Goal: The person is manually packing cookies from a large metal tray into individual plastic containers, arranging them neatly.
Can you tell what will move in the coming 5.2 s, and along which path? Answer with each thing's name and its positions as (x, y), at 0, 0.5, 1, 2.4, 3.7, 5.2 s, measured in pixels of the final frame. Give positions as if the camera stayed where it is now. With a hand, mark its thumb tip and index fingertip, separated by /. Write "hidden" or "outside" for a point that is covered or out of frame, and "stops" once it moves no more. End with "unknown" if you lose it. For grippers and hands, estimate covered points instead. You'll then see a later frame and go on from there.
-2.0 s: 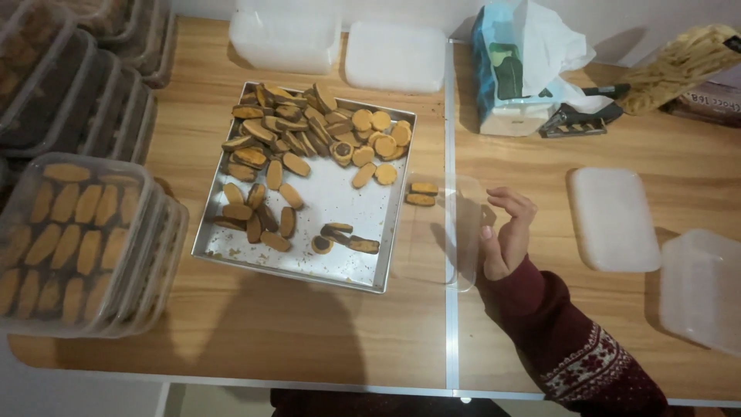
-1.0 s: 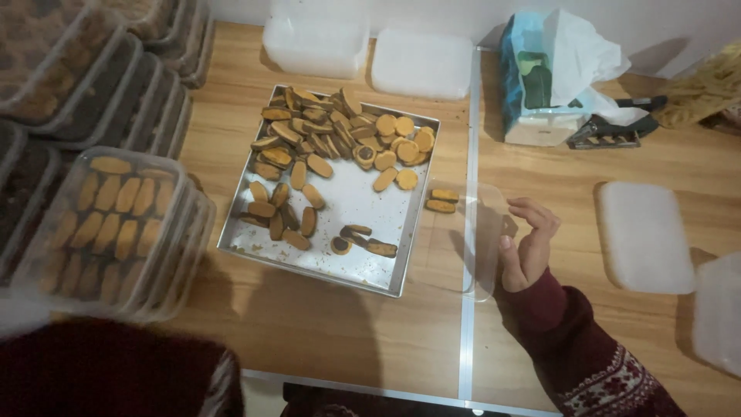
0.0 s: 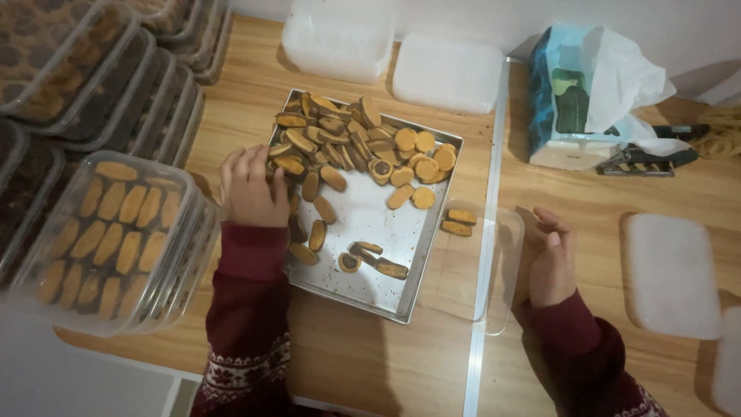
oblong orange-topped chocolate cookie: (279, 149) (283, 156) (292, 165) (462, 274) stops
left hand: (279, 169)/(267, 149) (288, 167)/(272, 155) (280, 159)/(277, 151) (452, 267)/(455, 260) (462, 290)/(458, 264) (458, 285)/(464, 267)
right hand: (557, 236)/(547, 218) (555, 234)/(547, 218) (553, 233)/(547, 218) (494, 321)/(465, 294) (488, 325)/(467, 286) (492, 323)/(465, 298)

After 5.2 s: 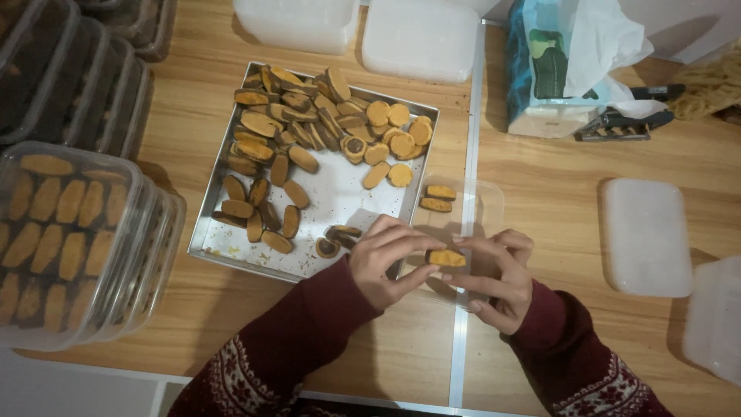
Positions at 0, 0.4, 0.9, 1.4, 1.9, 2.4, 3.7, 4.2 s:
oblong orange-topped chocolate cookie: (446, 258) (445, 257) (444, 253) (438, 232) (434, 225) (432, 223) (433, 218) (434, 217)
left hand: (437, 268)/(442, 249) (437, 265)/(443, 245) (435, 262)/(440, 240) (415, 245)/(418, 210) (422, 253)/(426, 237) (426, 261)/(432, 242) (430, 269)/(432, 243) (433, 271)/(430, 245)
right hand: (473, 304)/(445, 280) (471, 299)/(444, 274) (470, 296)/(445, 269) (462, 277)/(437, 246) (461, 272)/(444, 245) (458, 272)/(442, 237) (457, 266)/(443, 240) (530, 212)/(517, 202)

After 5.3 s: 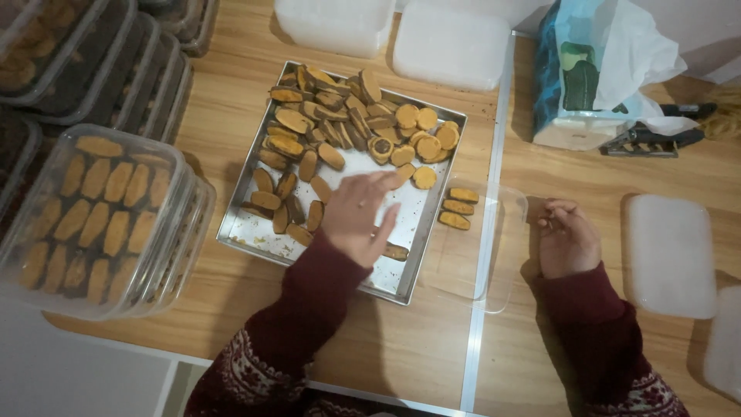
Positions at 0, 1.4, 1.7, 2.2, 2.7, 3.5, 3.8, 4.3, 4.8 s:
oblong orange-topped chocolate cookie: (369, 87) hidden (357, 78) (400, 153) (482, 258) (495, 254) (494, 254) (490, 255) (487, 251)
left hand: (397, 209)/(398, 179) (384, 84)/(372, 65) (377, 91)/(373, 67) (421, 155)/(430, 128) (474, 253)/(493, 249) (492, 267)/(497, 238) (487, 256)/(491, 239) (483, 249)/(488, 242) (481, 244)/(488, 240)
right hand: (558, 215)/(554, 208) (556, 211)/(553, 207) (554, 212)/(551, 208) (551, 217)/(547, 211) (520, 267)/(510, 230) (496, 269)/(500, 245) (496, 268)/(500, 245) (494, 264)/(499, 246) (494, 260)/(497, 247)

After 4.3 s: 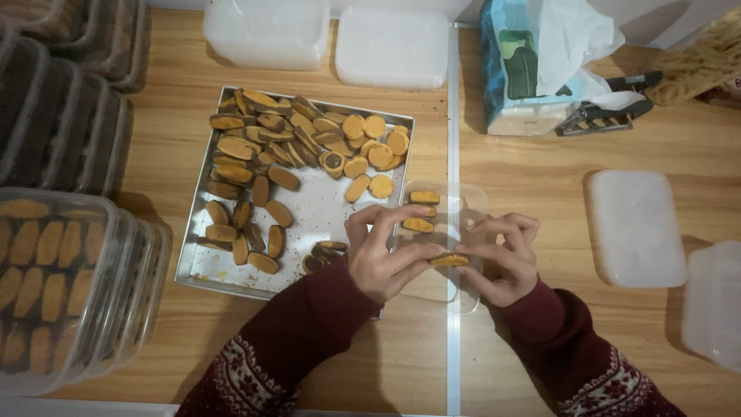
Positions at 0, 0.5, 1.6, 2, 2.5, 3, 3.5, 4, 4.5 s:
oblong orange-topped chocolate cookie: (448, 261) (445, 257) (445, 259) (446, 260) (449, 259) (447, 259) (445, 262) (436, 246) (431, 246)
left hand: (436, 259)/(440, 251) (433, 254)/(441, 249) (443, 265)/(433, 249) (438, 264)/(444, 249) (442, 269)/(437, 252) (438, 266)/(436, 250) (438, 265)/(446, 252) (428, 254)/(421, 242) (424, 255)/(416, 245)
right hand: (455, 269)/(458, 249) (455, 264)/(457, 250) (454, 266)/(454, 251) (457, 264)/(456, 251) (448, 272)/(453, 248) (446, 274)/(452, 250) (458, 269)/(455, 261) (458, 266)/(449, 249) (451, 268)/(442, 263)

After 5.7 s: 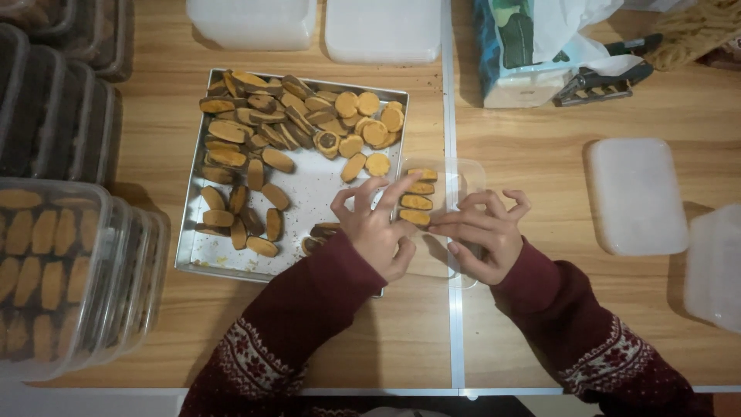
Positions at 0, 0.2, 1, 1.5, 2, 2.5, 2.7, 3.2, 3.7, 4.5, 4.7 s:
left hand: (398, 241)/(405, 237) (397, 238)/(403, 234) (404, 232)/(408, 228) (357, 182)/(351, 160) (289, 164)/(281, 140) (292, 164)/(284, 133) (291, 161)/(284, 135) (301, 167)/(282, 161) (308, 174)/(282, 153) (318, 170)/(290, 154) (320, 170)/(295, 152)
right hand: (446, 245)/(431, 233) (447, 244)/(429, 232) (487, 230)/(466, 197) (488, 214)/(489, 189) (480, 206)/(491, 183) (482, 201)/(494, 182) (484, 203)/(495, 182) (490, 200)/(502, 179) (488, 197)/(501, 176) (491, 186)/(505, 166) (490, 184)/(505, 164)

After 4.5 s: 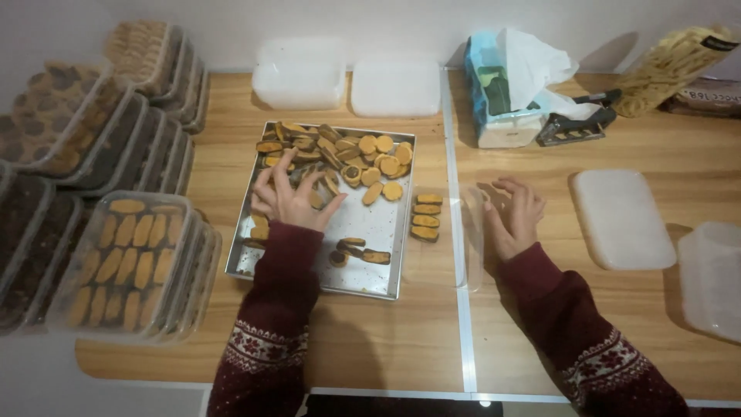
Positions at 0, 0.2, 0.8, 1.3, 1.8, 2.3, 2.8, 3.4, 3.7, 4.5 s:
oblong orange-topped chocolate cookie: hidden hidden hidden (409, 206) (421, 171) (430, 174) (437, 176) stops
left hand: (343, 194)/(323, 180) (345, 194)/(326, 179) (370, 207)/(352, 180) (431, 214)/(420, 194) (441, 176)/(433, 149) (442, 183)/(442, 151) (435, 174)/(444, 147) (428, 175)/(440, 148) (429, 177)/(439, 149) (433, 183)/(437, 153)
right hand: (485, 205)/(495, 189) (484, 204)/(494, 187) (484, 209)/(487, 193) (484, 214)/(463, 183) (479, 168)/(483, 145) (479, 173)/(472, 153) (458, 200)/(441, 195) stops

